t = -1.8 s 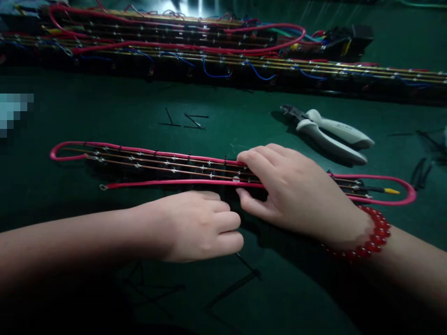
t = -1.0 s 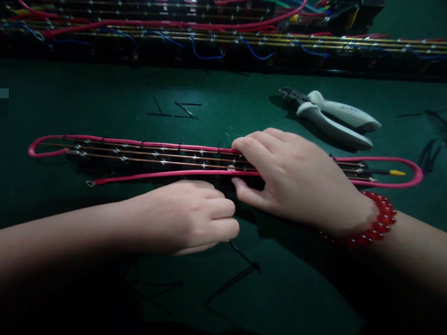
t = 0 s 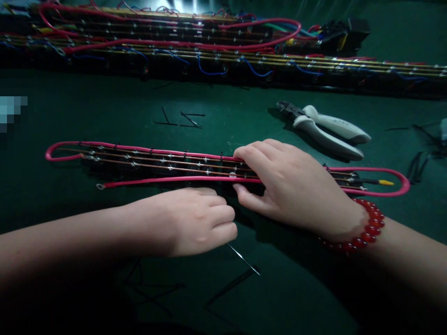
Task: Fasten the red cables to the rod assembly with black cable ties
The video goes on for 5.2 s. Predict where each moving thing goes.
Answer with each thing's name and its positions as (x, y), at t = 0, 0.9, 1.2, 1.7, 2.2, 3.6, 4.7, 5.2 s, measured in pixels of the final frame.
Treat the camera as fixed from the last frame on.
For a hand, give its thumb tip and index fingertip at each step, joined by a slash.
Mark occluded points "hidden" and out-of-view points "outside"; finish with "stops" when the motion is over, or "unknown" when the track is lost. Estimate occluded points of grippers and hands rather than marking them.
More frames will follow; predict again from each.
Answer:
rod assembly with red cables: (227, 170) (228, 170) (228, 170) (230, 170) (240, 183) (240, 179) (239, 183) (240, 184)
black cable tie: (240, 255) hidden hidden (271, 159) (252, 160) hidden hidden hidden
left hand: (223, 229)/(218, 232) (224, 216)/(234, 219) (229, 221)/(237, 226) (209, 178)/(223, 158) (222, 191)/(233, 178) (222, 195)/(245, 199) (223, 195)/(231, 199) (223, 199)/(230, 201)
right hand: (237, 182)/(235, 164) (237, 222)/(235, 216) (241, 215)/(240, 219) (261, 140)/(266, 137) (251, 150)/(263, 146) (238, 170)/(243, 162) (240, 171)/(237, 161) (241, 175)/(241, 173)

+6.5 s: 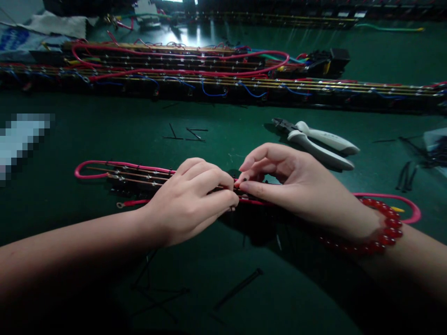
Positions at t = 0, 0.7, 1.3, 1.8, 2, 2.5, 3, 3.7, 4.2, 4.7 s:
left hand: (230, 199)/(232, 202) (235, 196)/(228, 199) (233, 194)/(227, 198) (234, 194)/(225, 197) (235, 195)/(226, 197) (235, 194)/(226, 196) (234, 197)/(228, 196) stops
right hand: (237, 192)/(242, 174) (237, 194)/(236, 195) stops

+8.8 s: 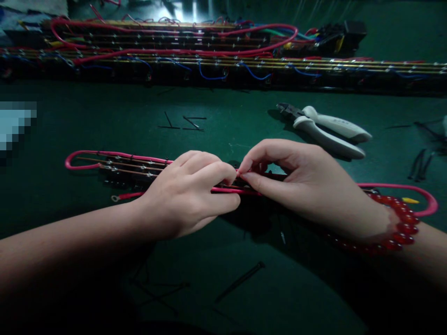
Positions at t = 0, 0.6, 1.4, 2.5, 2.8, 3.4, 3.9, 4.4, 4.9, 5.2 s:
left hand: (224, 195)/(231, 201) (224, 198)/(236, 198) (233, 196)/(229, 195) (238, 187)/(226, 192) (237, 186)/(227, 191) (239, 186)/(226, 191) (239, 185)/(226, 192) (238, 188)/(225, 191) stops
right hand: (244, 178)/(240, 177) (246, 179)/(240, 180) (240, 182)/(238, 179) (239, 185)/(238, 180) (239, 186)/(239, 182) (242, 186)/(249, 182) (243, 184)/(256, 187) (243, 186)/(265, 194) (243, 184)/(245, 188) (243, 186)/(245, 189)

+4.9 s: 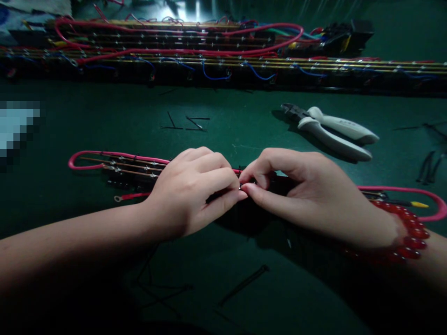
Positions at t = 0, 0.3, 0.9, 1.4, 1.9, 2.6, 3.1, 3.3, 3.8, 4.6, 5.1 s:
left hand: (243, 191)/(230, 194) (241, 191)/(230, 193) (242, 193)/(230, 194) (240, 193)/(229, 194) (239, 194)/(230, 195) (241, 196)/(230, 195) (239, 196)/(229, 195) (237, 196)/(230, 195) (237, 196)/(228, 195) (237, 198)/(230, 194) (238, 194)/(228, 193)
right hand: (248, 186)/(250, 190) (248, 188)/(250, 192) (248, 189)/(252, 195) (248, 188)/(256, 196) (247, 189)/(254, 197) (248, 188)/(257, 196) (249, 190)/(260, 198) (248, 188)/(260, 196) (248, 189)/(264, 198) (247, 188)/(262, 198) (248, 187)/(260, 197)

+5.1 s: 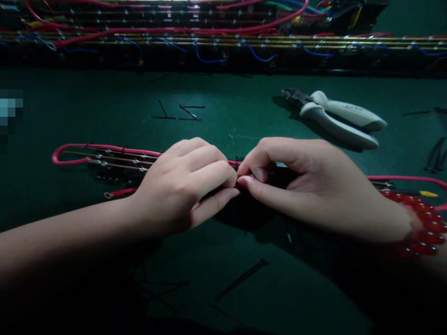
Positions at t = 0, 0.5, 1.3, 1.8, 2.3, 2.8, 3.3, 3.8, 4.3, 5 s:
left hand: (235, 186)/(225, 186) (234, 181)/(227, 183) (235, 181)/(225, 183) (235, 180)/(229, 175) (228, 173)/(226, 176) (234, 182)/(225, 178) (227, 179)/(228, 181) (228, 177)/(229, 181) (227, 177)/(228, 187) (239, 208)/(238, 213)
right hand: (246, 179)/(258, 190) (244, 182)/(247, 189) (243, 181)/(236, 183) (248, 180)/(237, 190) (242, 191)/(235, 176) (238, 184)/(234, 179) (238, 182)/(236, 181) (240, 181)/(240, 183) (234, 185)/(234, 182) (236, 186)/(233, 183)

